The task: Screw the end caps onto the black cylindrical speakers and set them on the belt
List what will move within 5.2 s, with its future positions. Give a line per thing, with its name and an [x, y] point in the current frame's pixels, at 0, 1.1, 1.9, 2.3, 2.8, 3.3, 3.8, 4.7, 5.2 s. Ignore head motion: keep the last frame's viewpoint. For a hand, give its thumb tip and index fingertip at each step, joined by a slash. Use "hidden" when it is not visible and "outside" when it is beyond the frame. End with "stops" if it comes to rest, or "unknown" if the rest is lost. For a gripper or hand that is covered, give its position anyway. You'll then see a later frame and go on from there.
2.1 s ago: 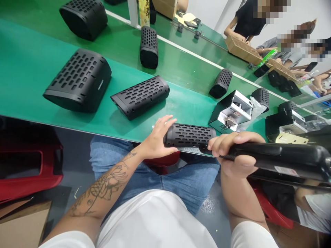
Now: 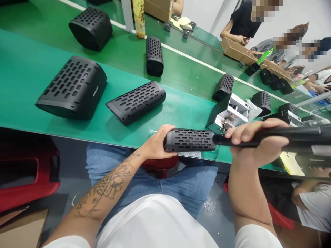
black electric screwdriver: [277, 139] [208, 147] [264, 116] [277, 146] [251, 133] [252, 136] [252, 137] [282, 120] [267, 124]
black perforated speaker: [189, 140] [189, 140] [182, 137] [181, 133] [182, 133] [181, 134] [181, 133] [183, 138] [184, 138]
left hand: [174, 153]/[176, 127] [177, 152]/[177, 128] [182, 148]/[196, 132] [182, 145]/[191, 124] [184, 145]/[191, 124] [184, 146]/[191, 124] [184, 145]/[192, 124] [172, 145]/[174, 120] [171, 150]/[168, 120]
right hand: [278, 136]/[258, 129] [172, 163]/[182, 148] [257, 106]/[251, 114] [262, 143]/[251, 137] [226, 133]/[228, 135] [228, 141]/[229, 139] [226, 141]/[228, 137] [279, 107]/[266, 111] [275, 114]/[259, 117]

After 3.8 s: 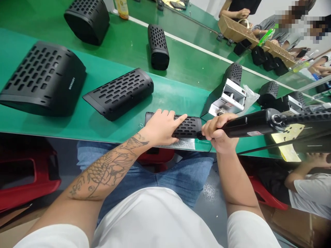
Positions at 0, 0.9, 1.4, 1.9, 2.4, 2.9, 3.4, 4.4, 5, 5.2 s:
black electric screwdriver: [243, 126] [280, 105] [263, 111] [228, 130] [221, 132] [276, 105] [265, 108] [185, 144] [294, 122] [313, 118]
black perforated speaker: [173, 126] [175, 130] [174, 131] [171, 131] [171, 131] [176, 130] [177, 133] [168, 136] [176, 121] [192, 76]
left hand: [176, 138]/[184, 116] [163, 139]/[163, 113] [163, 144]/[158, 113] [164, 145]/[160, 114] [164, 145]/[161, 118] [163, 145]/[160, 119] [165, 148]/[163, 118] [169, 149]/[168, 121] [166, 138]/[159, 113] [186, 102]/[168, 83]
right hand: [214, 133]/[219, 128] [277, 90]/[263, 96] [272, 99]/[254, 104] [204, 133]/[205, 129] [182, 139]/[196, 136] [245, 98]/[241, 102] [261, 97]/[251, 104] [146, 162]/[161, 147] [294, 143]/[246, 109] outside/[320, 97]

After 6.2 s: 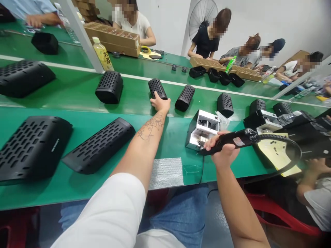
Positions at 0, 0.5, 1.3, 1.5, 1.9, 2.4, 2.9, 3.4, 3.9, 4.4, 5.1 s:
black electric screwdriver: [231, 141] [283, 207] [210, 182] [209, 184] [207, 184] [225, 136] [204, 212] [180, 201] [182, 196] [226, 131] [142, 242]
black perforated speaker: [158, 91] [158, 158] [156, 173] [156, 172] [156, 173] [160, 171] [159, 172] [158, 173] [160, 171] [162, 171] [159, 173]
left hand: [170, 100]/[154, 91] [139, 177]/[146, 155] [136, 190]/[148, 170] [136, 190]/[148, 170] [137, 189]/[147, 171] [145, 188]/[141, 158] [148, 188]/[143, 158] [149, 190]/[145, 159] [148, 188]/[143, 159] [148, 187]/[142, 161] [152, 188]/[147, 158]
right hand: [231, 146]/[218, 136] outside/[259, 181] [204, 201]/[195, 173] [204, 203]/[194, 177] [202, 202]/[193, 181] [222, 128]/[219, 129] [205, 234]/[186, 186] [159, 222]/[169, 191] [153, 223]/[163, 192] [219, 122]/[220, 126] outside/[132, 211]

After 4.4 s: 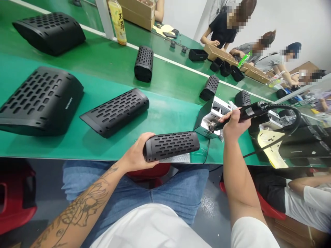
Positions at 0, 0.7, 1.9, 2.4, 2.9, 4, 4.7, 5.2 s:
black electric screwdriver: [242, 115] [201, 166] [249, 127] [241, 118] [247, 149] [229, 144] [226, 143] [239, 114]
left hand: [156, 159]/[154, 134] [160, 160]/[159, 133] [167, 180]/[155, 163] [172, 161]/[181, 140] [170, 154]/[178, 132] [170, 155]/[179, 132] [167, 154]/[178, 131] [174, 154]/[177, 132]
right hand: [239, 105]/[235, 111] [185, 183]/[176, 153] [234, 117]/[229, 117] [236, 107]/[233, 114] [238, 152]/[227, 140] [208, 147]/[210, 143] [199, 151]/[203, 141] [233, 103]/[234, 110]

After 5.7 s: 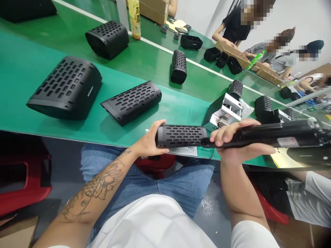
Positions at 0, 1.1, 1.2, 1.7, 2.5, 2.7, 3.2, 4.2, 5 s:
black electric screwdriver: [266, 136] [224, 138] [235, 133] [253, 115] [205, 141] [223, 138] [203, 137] [202, 140] [192, 132]
black perforated speaker: [182, 136] [181, 137] [180, 136] [182, 135] [177, 138] [176, 136] [174, 139] [173, 138] [180, 139]
left hand: [168, 151]/[167, 120] [166, 150]/[165, 124] [165, 150]/[164, 123] [167, 149]/[165, 123] [173, 151]/[170, 122] [172, 152]/[169, 121] [171, 152]/[170, 125] stops
right hand: [274, 144]/[240, 124] [201, 150]/[199, 140] [222, 137]/[212, 130] [250, 105]/[245, 112] [177, 151]/[181, 138] [210, 149]/[198, 132] [185, 146]/[184, 131] [175, 151]/[176, 136] [155, 157]/[169, 139]

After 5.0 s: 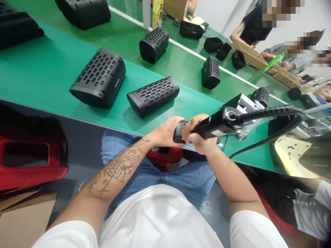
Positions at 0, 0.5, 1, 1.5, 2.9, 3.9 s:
black electric screwdriver: [215, 125] [321, 115] [298, 119] [280, 122] [275, 148] [260, 140]
black perforated speaker: [195, 133] [229, 75] [243, 79] [240, 86] stops
black perforated speaker: [210, 72] [210, 72] [210, 72] [240, 53] [191, 131] [190, 132]
left hand: [182, 144]/[184, 122] [207, 98]/[191, 83] [234, 92]/[227, 80] [221, 81]/[211, 68] [169, 137]/[189, 126] [169, 138]/[190, 126]
right hand: [182, 143]/[189, 130] [318, 105]/[300, 108] unknown

